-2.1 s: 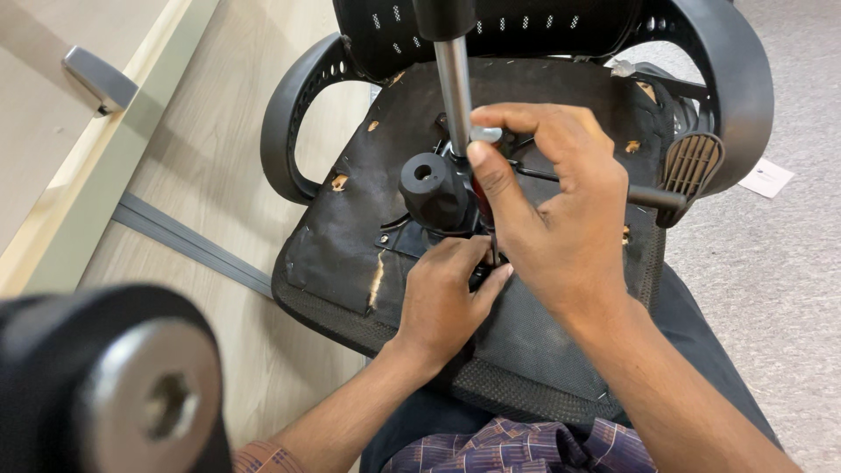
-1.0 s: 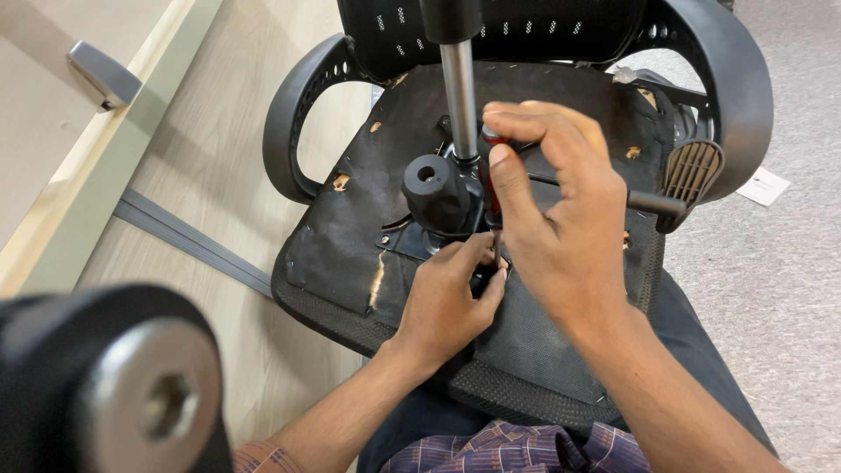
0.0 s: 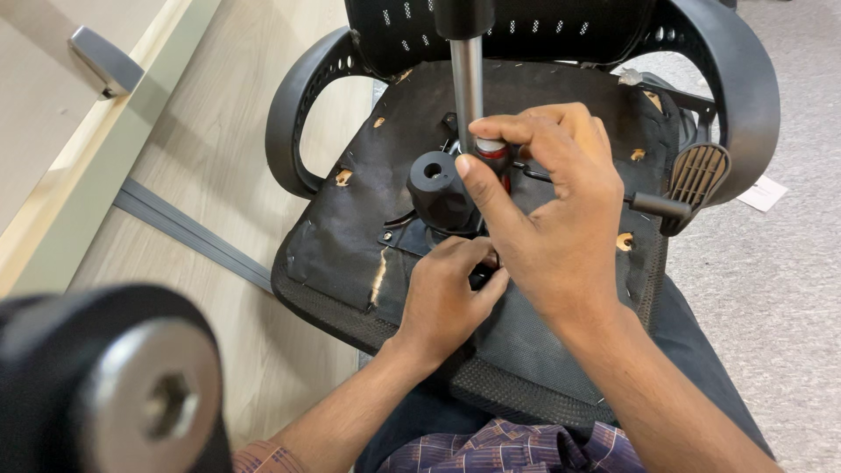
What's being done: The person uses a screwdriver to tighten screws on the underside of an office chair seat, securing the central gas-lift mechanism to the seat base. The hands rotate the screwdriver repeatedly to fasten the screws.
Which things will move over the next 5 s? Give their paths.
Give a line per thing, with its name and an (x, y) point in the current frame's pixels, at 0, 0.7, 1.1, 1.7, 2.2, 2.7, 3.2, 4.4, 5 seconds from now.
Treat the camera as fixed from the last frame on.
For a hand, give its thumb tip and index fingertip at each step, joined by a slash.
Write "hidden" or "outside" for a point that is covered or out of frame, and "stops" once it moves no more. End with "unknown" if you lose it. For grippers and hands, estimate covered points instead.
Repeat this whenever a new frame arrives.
red and black screwdriver: (497, 171) (491, 198) (500, 196) (500, 201) (513, 201) (508, 204) (509, 196) (491, 202) (487, 170)
right hand: (460, 160)/(476, 127) (498, 152)/(496, 130) (497, 141)/(509, 108) (487, 156)/(503, 128) (489, 148)/(524, 136) (490, 155)/(515, 128) (516, 161)/(522, 138) (489, 157)/(497, 133) (474, 159)/(489, 137)

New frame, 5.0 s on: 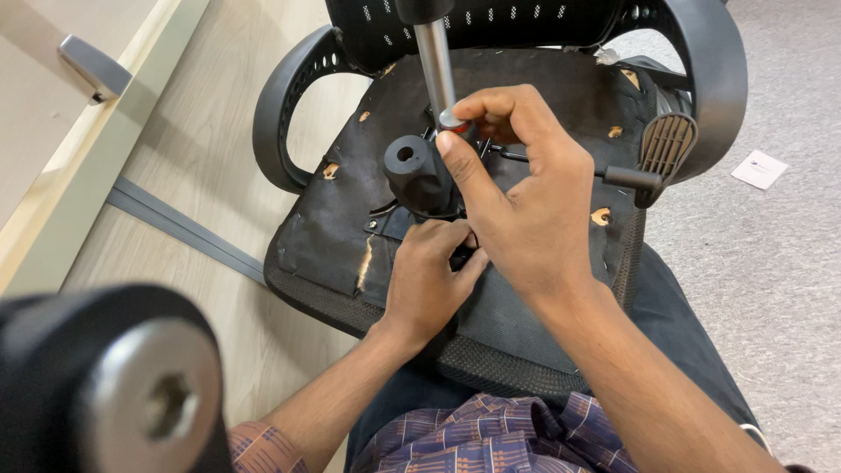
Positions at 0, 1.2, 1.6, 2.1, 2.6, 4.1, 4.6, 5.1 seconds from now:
red and black screwdriver: (457, 151) (466, 153) (465, 153) (461, 150) (472, 152) (491, 169) (501, 159) (613, 126)
black office chair: (449, 194) (449, 194) (449, 194) (449, 194) (449, 194) (449, 194) (465, 195) (530, 187)
left hand: (482, 254)/(472, 241) (488, 258)/(486, 232) (489, 252)/(481, 237) (491, 254)/(481, 238) (490, 257)/(480, 230) (409, 221)/(402, 215) (320, 208)/(311, 242) (382, 274)/(369, 322)
right hand: (443, 141)/(457, 120) (434, 151)/(441, 118) (430, 142)/(437, 117) (433, 138)/(444, 103) (440, 137)/(458, 106) (475, 120)/(494, 94) (496, 103)/(511, 80) (600, 51)/(604, 32)

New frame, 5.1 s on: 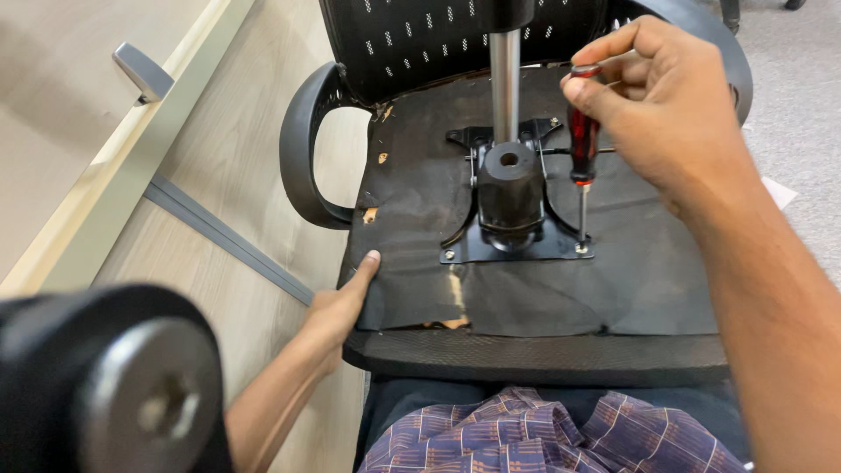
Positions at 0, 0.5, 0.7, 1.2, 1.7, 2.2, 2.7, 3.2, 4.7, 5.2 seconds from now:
red and black screwdriver: (583, 151) (691, 146) (622, 184) (656, 173) (629, 186) (644, 204) (675, 186) (685, 200) (665, 182) (669, 173)
black office chair: (519, 197) (574, 198) (615, 202) stops
small silver screw: (449, 255) (449, 255) (449, 255) (545, 263) (544, 270) (539, 271) (541, 268) stops
left hand: (375, 258)/(360, 302) (435, 300)/(387, 264) (555, 292)/(550, 241) (598, 267)/(584, 252) (600, 267)/(581, 263) (594, 272)/(580, 259) (592, 270)/(583, 255) (592, 273)/(585, 260) (591, 269)/(580, 253) (592, 267)/(581, 248)
right hand: (578, 85)/(583, 69) (702, 52)/(729, 19) (615, 126)/(644, 94) (650, 101)/(663, 73) (602, 126)/(612, 82) (632, 143)/(619, 116) (686, 115)/(668, 82) (700, 146)/(683, 127) (687, 103)/(693, 81) (679, 89)/(692, 74)

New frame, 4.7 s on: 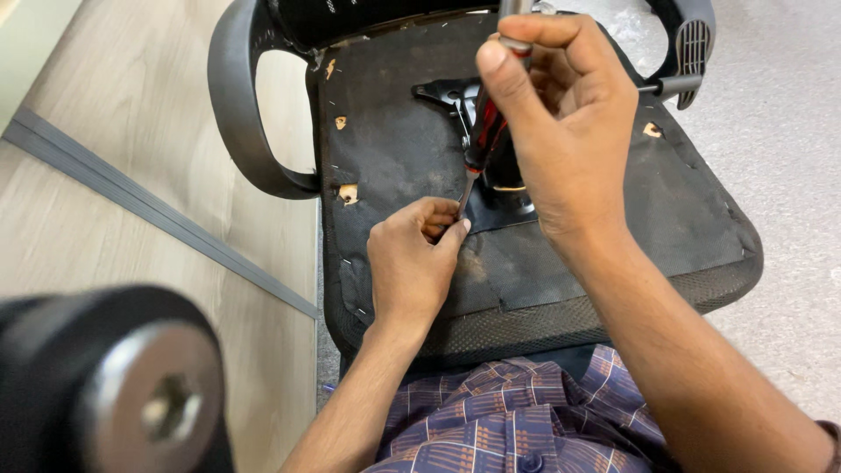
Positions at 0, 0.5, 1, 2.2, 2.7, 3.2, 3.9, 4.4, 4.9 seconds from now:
red and black screwdriver: (484, 135) (491, 128) (492, 124) (501, 105) (503, 111) (497, 114) (490, 126) (488, 123) (492, 111)
right hand: (491, 59)/(504, 38) (490, 46)/(507, 32) (486, 40)/(508, 28) (530, 37)/(520, 22) (534, 45)/(528, 27) (523, 51)/(517, 24) (487, 45)/(514, 30) (485, 39)/(514, 34) (512, 21)/(513, 10)

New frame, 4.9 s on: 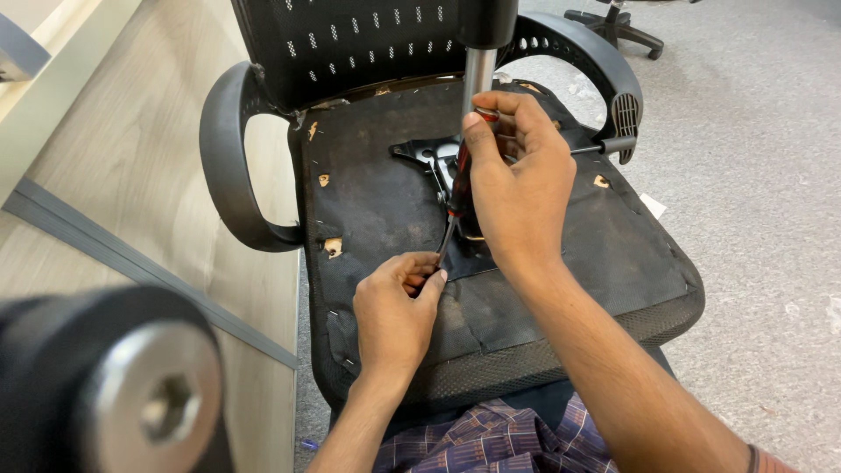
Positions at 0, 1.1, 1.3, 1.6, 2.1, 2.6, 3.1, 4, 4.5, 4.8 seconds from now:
red and black screwdriver: (461, 181) (460, 177) (460, 175) (460, 173) (440, 181) (455, 181) (456, 192) (448, 186) stops
right hand: (473, 112)/(473, 103) (460, 126)/(471, 101) (464, 130)/(474, 110) (462, 124)/(473, 102) (426, 139)/(420, 101) (451, 121)/(453, 107) (451, 151)/(455, 130) (444, 149)/(443, 113) (455, 139)/(448, 111) (446, 134)/(445, 117)

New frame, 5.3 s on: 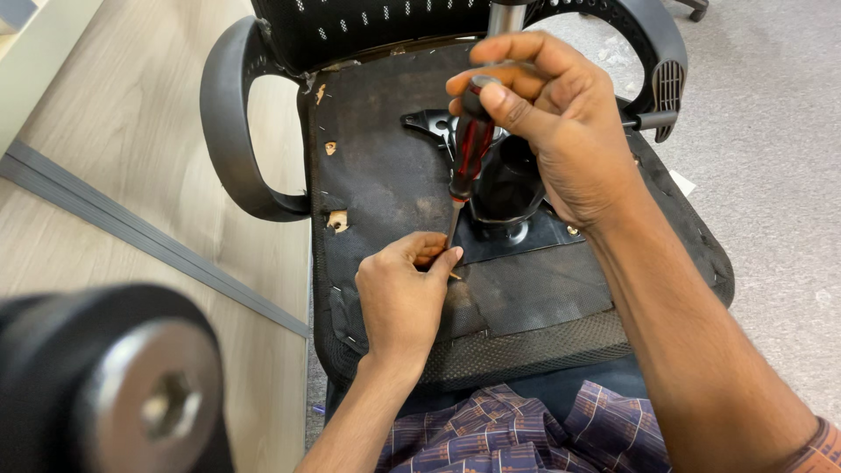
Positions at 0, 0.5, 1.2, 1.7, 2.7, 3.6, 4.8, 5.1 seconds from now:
left hand: (454, 249)/(445, 238) (453, 252)/(439, 250) (452, 251)/(442, 252) stops
right hand: (487, 97)/(482, 73) (482, 93)/(474, 82) (455, 92)/(464, 80) (464, 98)/(467, 77) (476, 94)/(469, 84) (458, 102)/(458, 81) (444, 113)/(463, 87) (481, 111)/(474, 95)

